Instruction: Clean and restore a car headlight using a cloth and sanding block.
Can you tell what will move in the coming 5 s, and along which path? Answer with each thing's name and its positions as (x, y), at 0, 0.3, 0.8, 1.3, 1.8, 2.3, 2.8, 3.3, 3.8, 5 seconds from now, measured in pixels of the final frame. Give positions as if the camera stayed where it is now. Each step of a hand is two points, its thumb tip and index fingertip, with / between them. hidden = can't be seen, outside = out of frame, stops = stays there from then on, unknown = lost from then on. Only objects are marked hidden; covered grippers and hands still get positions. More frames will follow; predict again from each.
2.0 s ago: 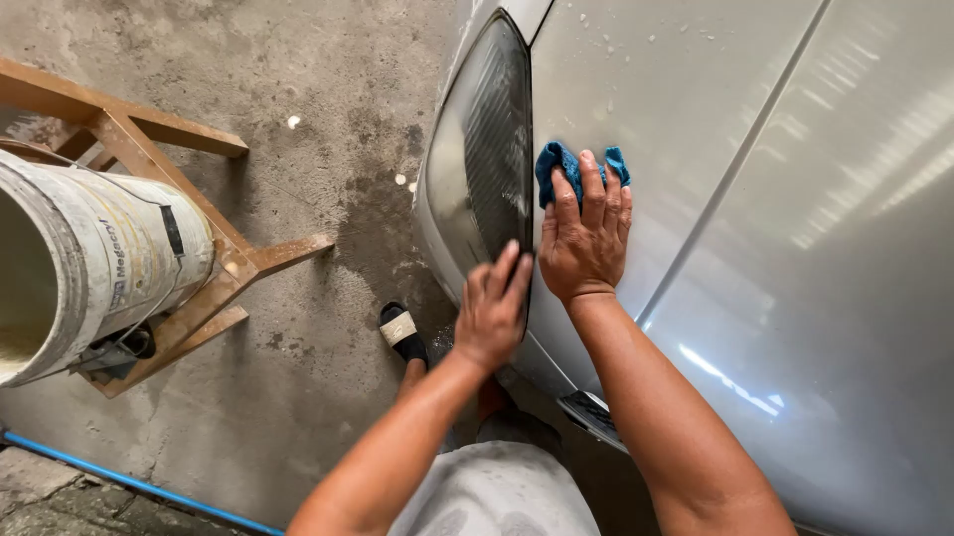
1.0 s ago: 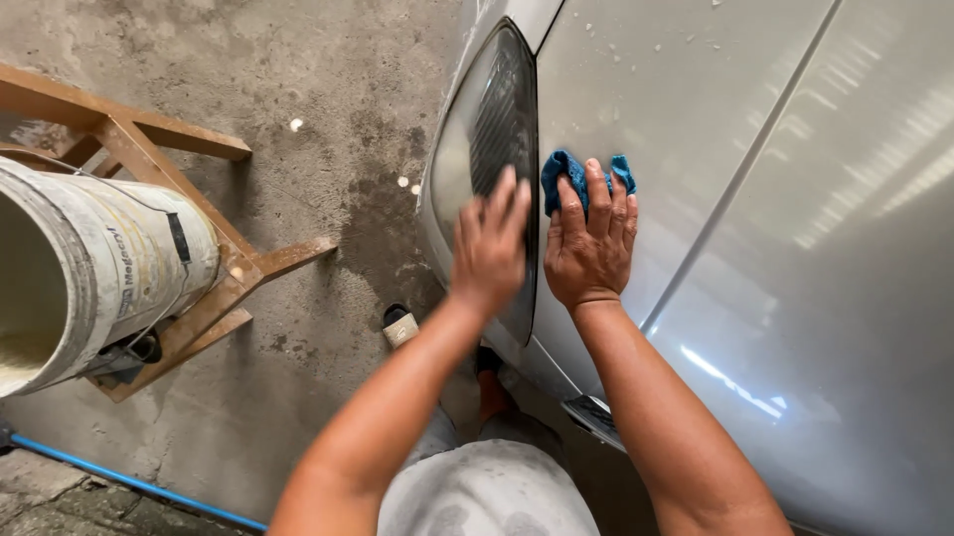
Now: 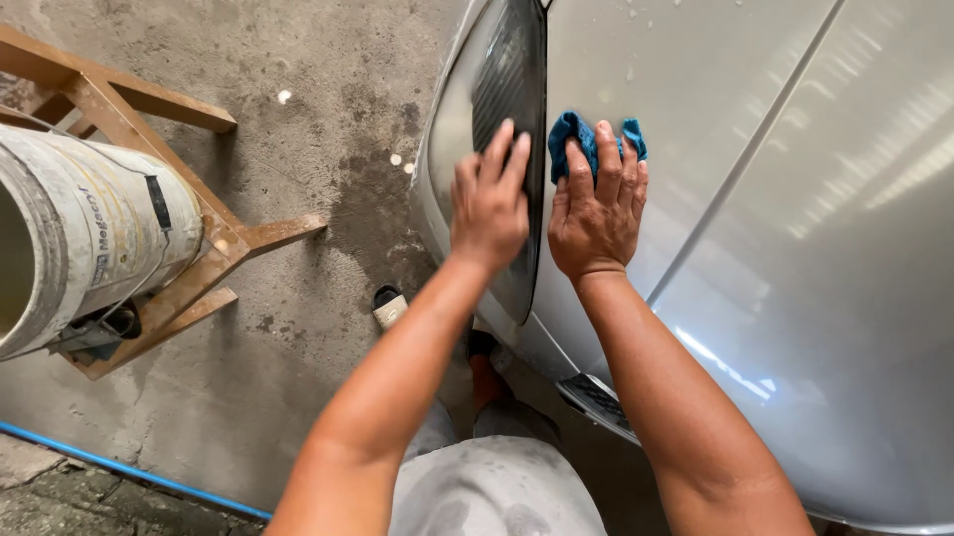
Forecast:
dark sanding block: hidden hidden hidden (500, 93) (507, 67) (514, 41) (521, 14) (517, 9) outside hidden
left hand: (513, 192)/(525, 136) (518, 300)/(530, 259) (498, 211)/(496, 163) (505, 143)/(510, 84) (505, 109)/(509, 43) (511, 113)/(525, 44) (514, 78)/(530, 10) (510, 87)/(524, 17) (512, 56)/outside (518, 151)/(535, 91)

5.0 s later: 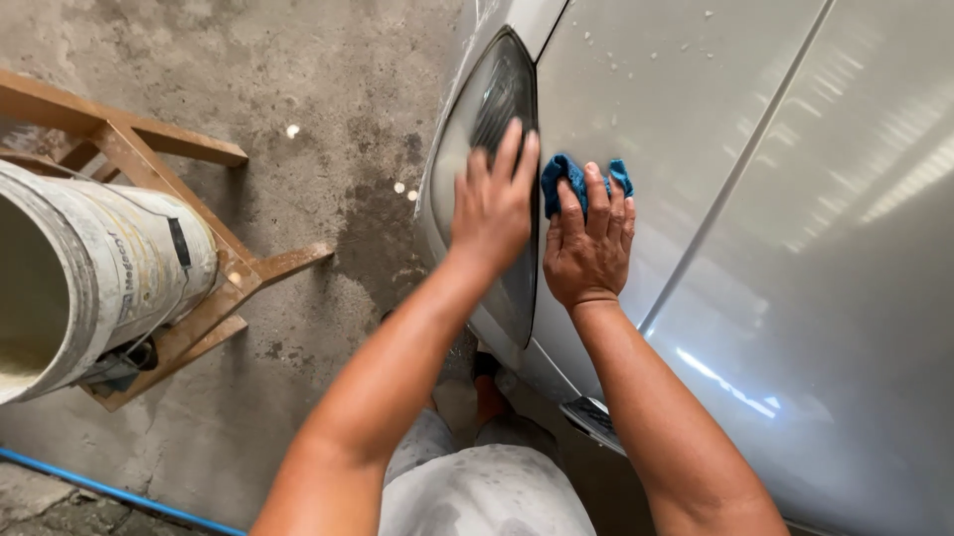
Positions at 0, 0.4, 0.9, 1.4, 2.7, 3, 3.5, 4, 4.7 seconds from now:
blue cloth: (583, 180) (584, 182) (582, 180) (581, 181) (582, 185) (585, 184) (584, 184) (586, 185) (545, 172)
dark sanding block: hidden (515, 93) (514, 213) (514, 310) (492, 233) (496, 61) (505, 62) (514, 71) hidden
left hand: (514, 189)/(528, 135) (509, 147)/(522, 88) (505, 295)/(522, 252) (512, 341)/(523, 304) (491, 267)/(502, 221) (498, 121)/(500, 58) (503, 137)/(514, 70) (506, 132)/(525, 76) (320, 306)/(336, 255)
right hand: (555, 219)/(562, 180) (555, 218)/(563, 181) (558, 217)/(563, 178) (556, 217)/(561, 179) (556, 217)/(563, 182) (558, 218)/(565, 182) (557, 219)/(565, 182) (557, 218)/(564, 183) (516, 216)/(523, 175)

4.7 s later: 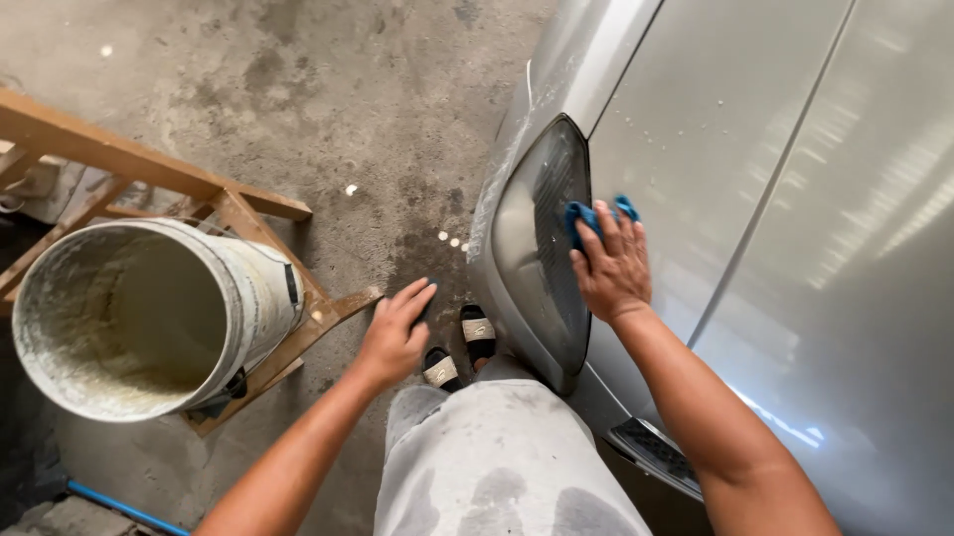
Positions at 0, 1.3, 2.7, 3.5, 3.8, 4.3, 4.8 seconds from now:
blue cloth: (598, 219) (338, 300) (135, 374) (123, 298) (36, 366) (56, 340) (93, 310)
dark sanding block: hidden (325, 311) (73, 431) (114, 354) (129, 358) (105, 372) (122, 354)
left hand: (422, 329)/(434, 288) (321, 313)/(309, 271) (63, 440)/(62, 403) (100, 357)/(106, 322) (104, 352)/(114, 322) (73, 356)/(88, 327) (100, 351)/(106, 317)
right hand: (575, 255)/(580, 222) (338, 297)/(326, 271) (144, 374)/(141, 363) (85, 287)/(114, 294) outside/(18, 321) (10, 344)/(50, 331) (55, 302)/(95, 310)

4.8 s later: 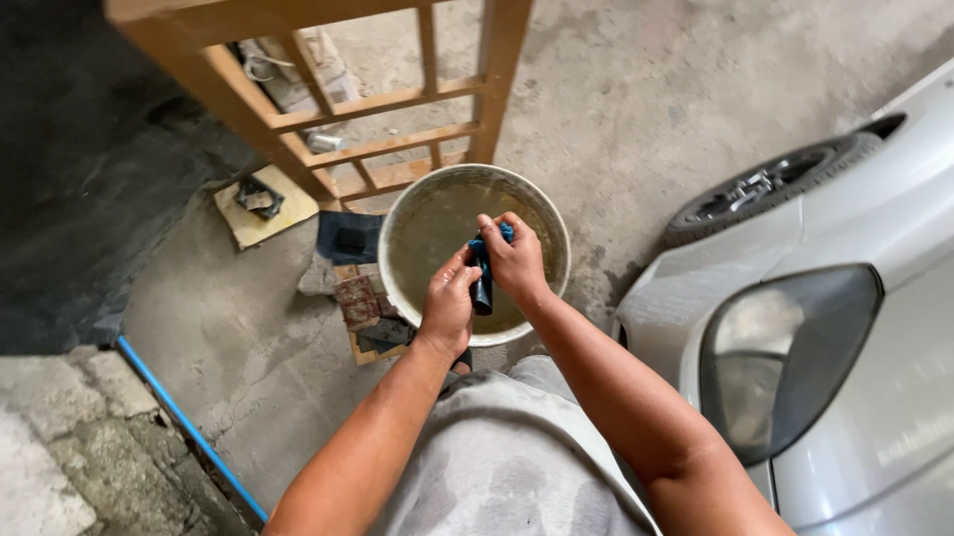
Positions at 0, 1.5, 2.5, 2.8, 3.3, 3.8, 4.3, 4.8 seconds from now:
blue cloth: (496, 237) (717, 391) (888, 322) (865, 303) (875, 309) stops
dark sanding block: (481, 280) (699, 383) (774, 320) (779, 343) (787, 324) (811, 310) (822, 307) (804, 305)
left hand: (473, 270)/(480, 243) (700, 383)/(699, 358) (769, 346)/(780, 317) (771, 370)/(785, 342) (777, 351)/(793, 325) (795, 334)/(819, 308) (804, 338)/(827, 313) (789, 333)/(811, 307)
right hand: (482, 217)/(489, 235) (728, 421)/(715, 394) (861, 345)/(871, 321) (836, 330)/(854, 301) (842, 328)/(869, 305) stops

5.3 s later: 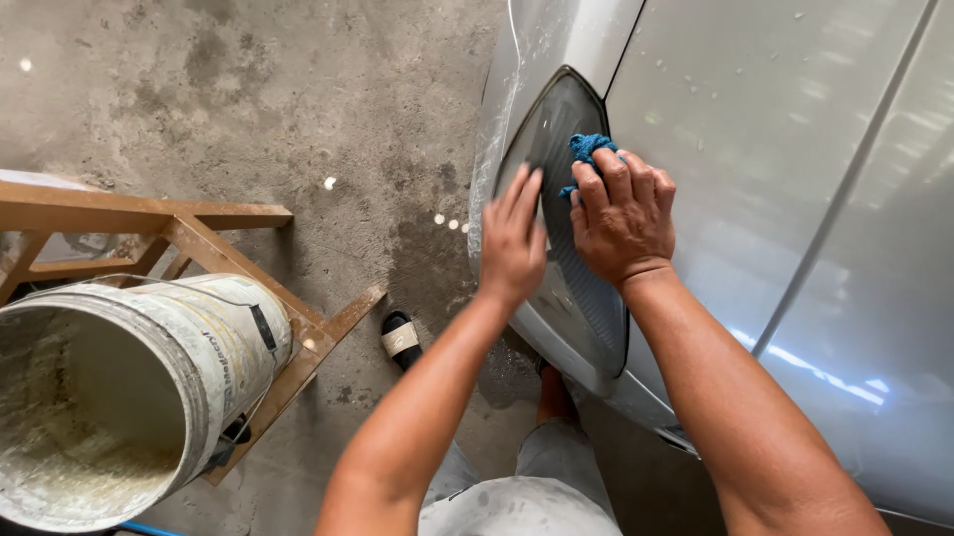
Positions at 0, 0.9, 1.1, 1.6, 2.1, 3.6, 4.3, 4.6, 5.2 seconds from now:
dark sanding block: (531, 177) (548, 112) (528, 200) (535, 176) (540, 147) (518, 173) (510, 234) (507, 198) (499, 230)
left hand: (536, 220)/(536, 173) (545, 166)/(550, 112) (534, 246)/(534, 199) (539, 224)/(544, 173) (543, 195)/(548, 142) (513, 203)/(518, 157) (512, 263)/(515, 222) (505, 224)/(508, 180) (496, 246)/(498, 206)

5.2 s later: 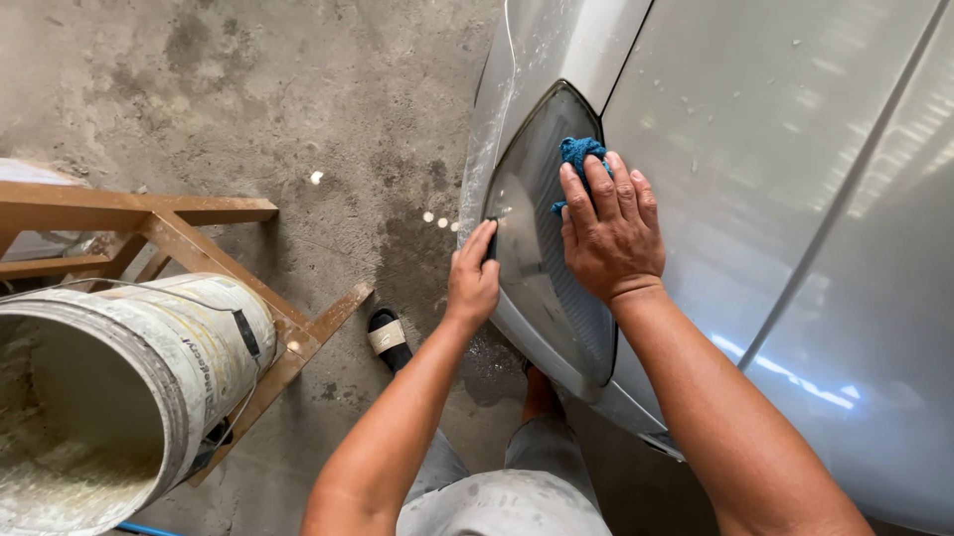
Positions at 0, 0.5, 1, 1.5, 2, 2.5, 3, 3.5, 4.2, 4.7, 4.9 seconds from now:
blue cloth: (581, 159) (582, 156) (581, 159) (581, 159) (561, 95) (484, 262) (594, 187) (597, 191) (595, 185) (599, 187) (605, 189)
dark sanding block: (490, 238) (490, 220) (489, 204) (490, 219) (452, 305) (430, 302) (541, 161) (557, 135) (547, 184) (568, 127) (594, 156)
left hand: (487, 254)/(490, 214) (486, 240)/(489, 204) (488, 221)/(490, 184) (487, 248)/(486, 210) (446, 323)/(458, 289) (432, 317)/(433, 280) (541, 217)/(547, 169) (555, 187)/(567, 131) (537, 234)/(555, 184) (544, 173)/(577, 130) (571, 196)/(599, 161)
right hand: (567, 207)/(566, 164) (567, 212)/(566, 168) (570, 205)/(569, 162) (566, 215)/(564, 173) (533, 165)/(545, 94) (491, 291)/(486, 265) (575, 226)/(587, 195) stops

